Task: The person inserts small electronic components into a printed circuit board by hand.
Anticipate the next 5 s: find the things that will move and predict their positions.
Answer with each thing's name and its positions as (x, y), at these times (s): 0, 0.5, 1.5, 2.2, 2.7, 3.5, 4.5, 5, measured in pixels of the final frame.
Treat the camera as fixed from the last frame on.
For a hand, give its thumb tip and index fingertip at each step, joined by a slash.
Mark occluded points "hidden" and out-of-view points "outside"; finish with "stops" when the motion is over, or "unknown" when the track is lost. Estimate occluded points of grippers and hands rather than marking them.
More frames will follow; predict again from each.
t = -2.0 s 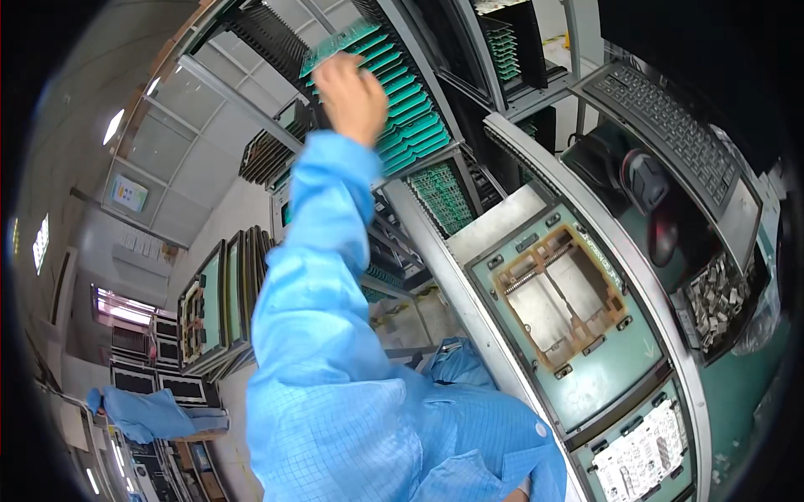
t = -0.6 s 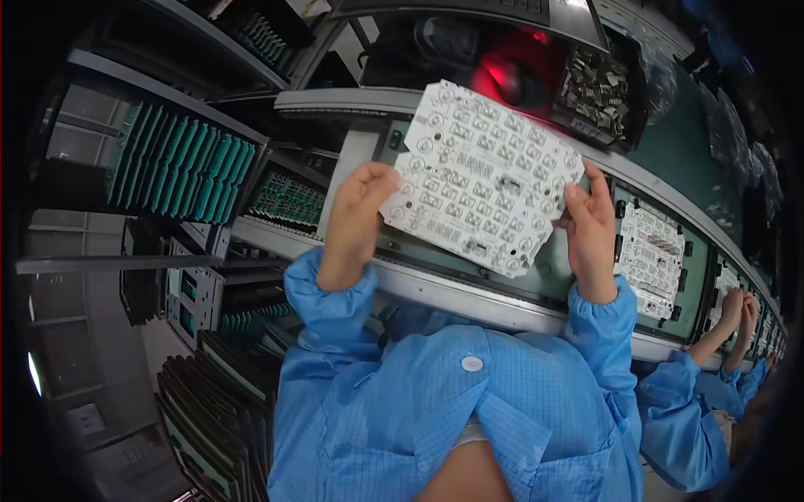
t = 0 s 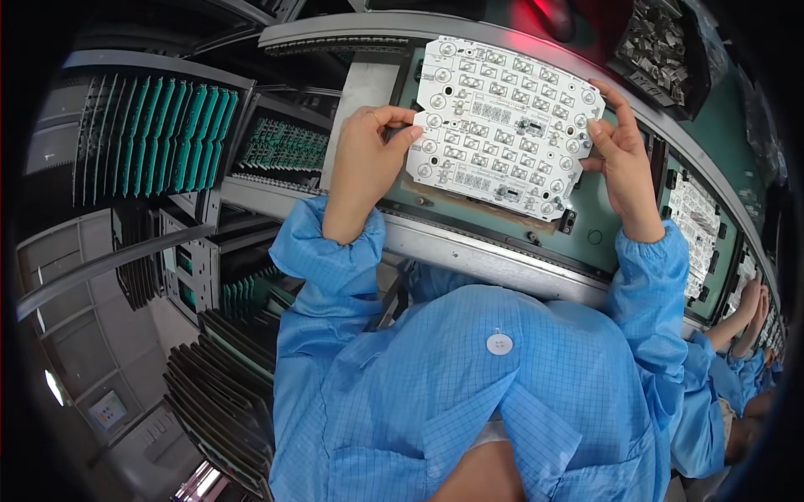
white printed circuit board: (502, 128) (504, 143) (498, 152) (515, 159) stops
left hand: (416, 135)/(412, 123) (419, 153)/(409, 124) (454, 190)/(444, 142) (496, 147)/(504, 97) (500, 152)/(508, 99) (449, 190)/(445, 162) (619, 443)/(646, 430) (653, 354)/(671, 351)
right hand: (586, 120)/(588, 85) (584, 137)/(583, 97) (583, 176)/(575, 131) (575, 117)/(572, 85) (568, 101)/(561, 86) (560, 199)/(563, 170) (688, 73)/(687, 52) (649, 19)/outside

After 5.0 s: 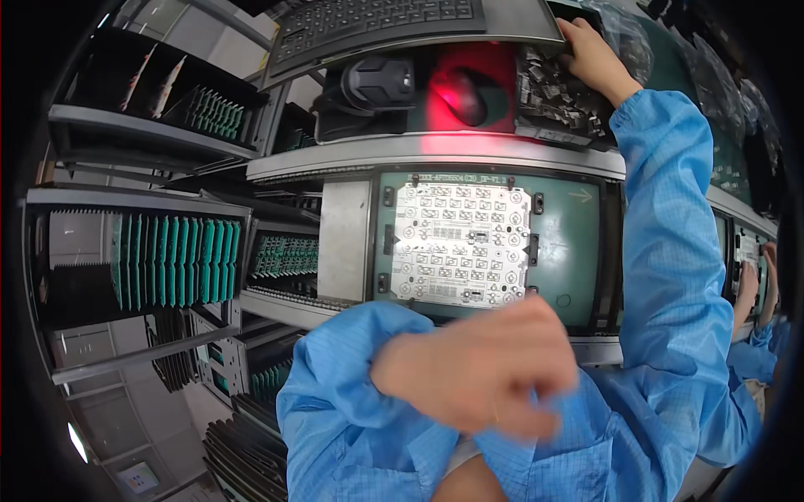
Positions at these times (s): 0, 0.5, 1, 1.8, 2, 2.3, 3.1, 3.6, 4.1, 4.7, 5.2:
bunch of metal springs: hidden (596, 62) (517, 243) (455, 282) (466, 288) (482, 294) (484, 279) (476, 280) (481, 277) (481, 274) (474, 286)
left hand: (533, 407)/(549, 404) (455, 262)/(464, 265) (507, 262)/(493, 200) (455, 285)/(452, 267) (467, 288)/(467, 265) (479, 308)/(484, 282) (481, 296)/(473, 271) (470, 287)/(474, 270) (473, 289)/(475, 272) (470, 285)/(471, 272) (465, 281)/(459, 267)
right hand: (560, 51)/(550, 22) (599, 68)/(597, 59) (528, 254)/(524, 218) (527, 287)/(521, 243) (523, 288)/(515, 251) (522, 288)/(505, 262) (500, 282)/(499, 256) (483, 289)/(483, 270) (485, 283)/(480, 259) (492, 277)/(488, 262) (505, 271)/(500, 255)

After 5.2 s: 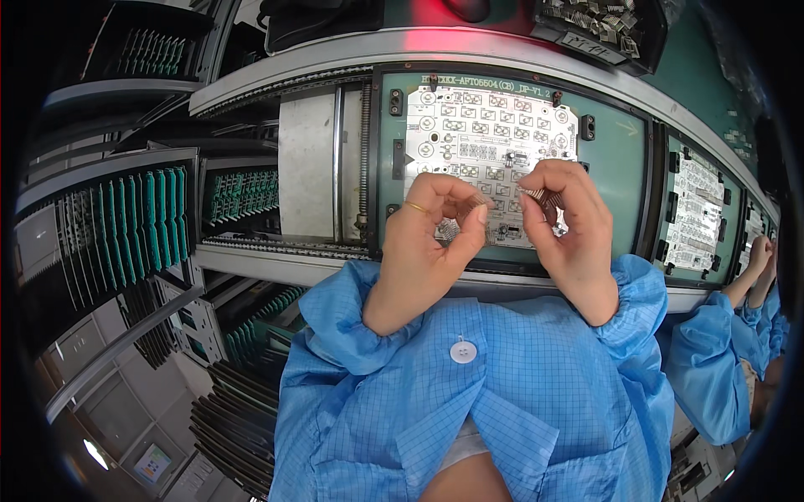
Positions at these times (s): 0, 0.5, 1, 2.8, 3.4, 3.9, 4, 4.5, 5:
bunch of metal springs: (494, 225) (485, 244) stops
small metal spring: (480, 201) (461, 142) (488, 121) (542, 139) stops
small metal spring: hidden hidden hidden hidden (496, 128) (532, 133) (536, 133) (539, 133) (545, 136)
small metal spring: hidden (564, 145) (567, 149) (600, 117) (545, 136) (546, 138) (547, 138) (548, 138) (570, 141)
left hand: (479, 213)/(471, 195) (462, 155)/(465, 131) (487, 133)/(488, 114) (560, 163)/(566, 148) (489, 142)/(495, 113) (526, 144)/(537, 124) (530, 143)/(541, 124) stops
right hand: (530, 202)/(528, 181) (574, 161)/(567, 136) (580, 161)/(577, 136) (608, 135)/(615, 97) (556, 144)/(543, 102) (559, 142)/(544, 105) (560, 143)/(547, 107) (557, 144)/(546, 106) (612, 142)/(612, 105)

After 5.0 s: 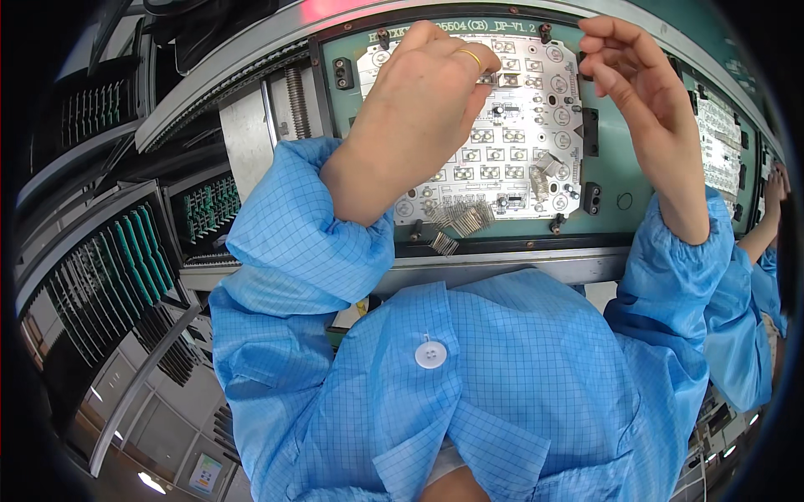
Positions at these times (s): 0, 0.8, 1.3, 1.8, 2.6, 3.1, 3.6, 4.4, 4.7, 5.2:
bunch of metal springs: (460, 222) (460, 222) (460, 222) (460, 222) (460, 222) (460, 222) (460, 222) (501, 227) (499, 230) (488, 240)
small metal spring: (487, 79) (532, 77) stops
small metal spring: hidden (544, 80) (552, 79) (575, 82) stops
small metal spring: hidden hidden hidden hidden (485, 189) (483, 176) (503, 171) stops
small metal spring: hidden hidden hidden hidden (534, 197) (628, 151) (633, 160) (536, 172) (536, 173) (543, 173)
left hand: (486, 90)/(495, 67) (554, 188)/(568, 165) (519, 203)/(539, 174) (479, 219)/(483, 176) (464, 185)/(486, 187) (478, 187)/(488, 163) (492, 183)/(506, 165) (491, 237)/(500, 203) (488, 232)/(495, 208) (474, 241)/(478, 222)
right hand: (591, 73)/(582, 24) (564, 88)/(564, 69) (569, 87)/(563, 61) (513, 214)/(498, 164) (529, 213)/(513, 175) (621, 165)/(619, 135) (625, 170)/(623, 141) (550, 185)/(533, 163) (547, 185)/(531, 163) (554, 186)/(542, 163)

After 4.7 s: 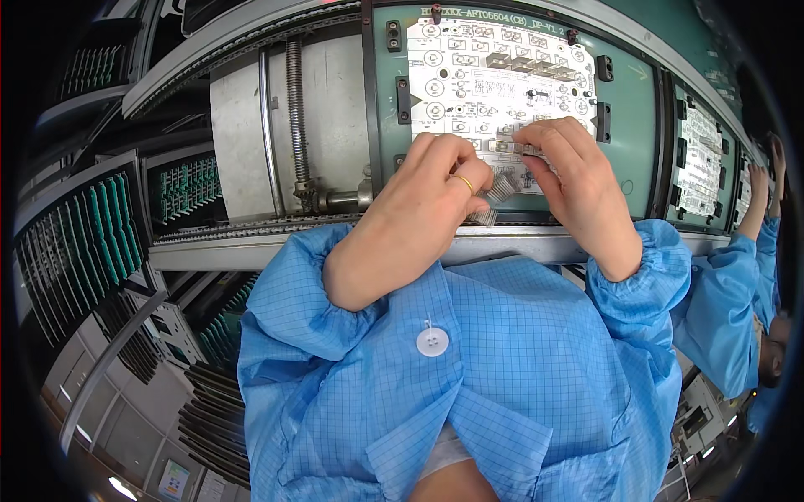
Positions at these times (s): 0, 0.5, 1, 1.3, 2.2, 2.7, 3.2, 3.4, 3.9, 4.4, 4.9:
bunch of metal springs: (491, 197) (481, 204) (481, 196) (501, 182) (512, 186) (504, 178) (528, 165) (610, 148) (635, 176) (635, 182) (639, 187)
small metal spring: hidden hidden hidden hidden hidden hidden hidden (458, 169) (553, 160) (555, 155) (554, 153)
left hand: (478, 204)/(486, 178) (465, 209)/(470, 189) (462, 204)/(464, 176) (475, 196)/(481, 171) (494, 177)/(500, 170) (484, 173)/(487, 145) (482, 182)/(496, 168) (477, 181)/(487, 153) (552, 170)/(571, 152) (553, 163)/(575, 149) (550, 161)/(572, 144)
right hand: (535, 162)/(522, 138) (541, 164)/(532, 139) (545, 171)/(549, 120) (514, 188)/(491, 138) (536, 167)/(519, 142) (500, 197)/(497, 156) (533, 177)/(535, 140) (606, 169)/(601, 134) (634, 189)/(634, 161) (635, 195)/(636, 164) (640, 199)/(641, 167)

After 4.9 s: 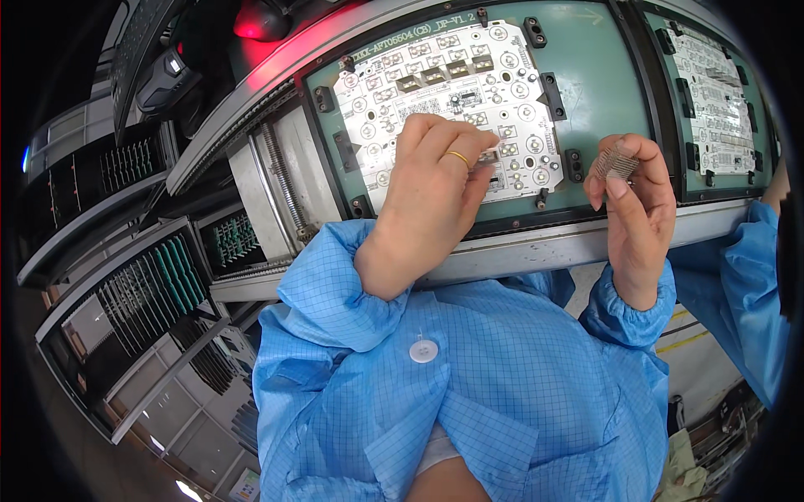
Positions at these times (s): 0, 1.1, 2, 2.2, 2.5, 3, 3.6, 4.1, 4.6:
white printed circuit board: (445, 115) (445, 115) (445, 115) (469, 117) (491, 104) (513, 106) stops
green carrier pallet: (481, 115) (481, 115) (481, 115) (501, 112) (518, 100) (545, 104) stops
green carrier pallet: hidden hidden hidden hidden hidden (272, 482) outside (206, 373) (280, 197)
bunch of metal springs: (616, 163) (643, 174) (655, 136) outside hidden hidden hidden hidden hidden
small metal spring: (487, 156) hidden (509, 143) hidden hidden hidden hidden hidden hidden
small metal spring: hidden (526, 155) (537, 137) hidden hidden hidden hidden hidden hidden
left hand: (481, 167)/(495, 140) (513, 170)/(528, 139) (403, 147)/(400, 100) (347, 209)/(339, 164) (375, 194)/(371, 148) (289, 435)/(265, 449) (319, 497)/(313, 500) (233, 482)/(197, 455) (193, 233)/(217, 223)
right hand: (613, 181)/(609, 136) (638, 192)/(640, 148) (642, 148)/(643, 108) outside outside (217, 32)/(191, 41) (268, 490)/(274, 475) (277, 424)/(204, 329) (326, 208)/(334, 157)

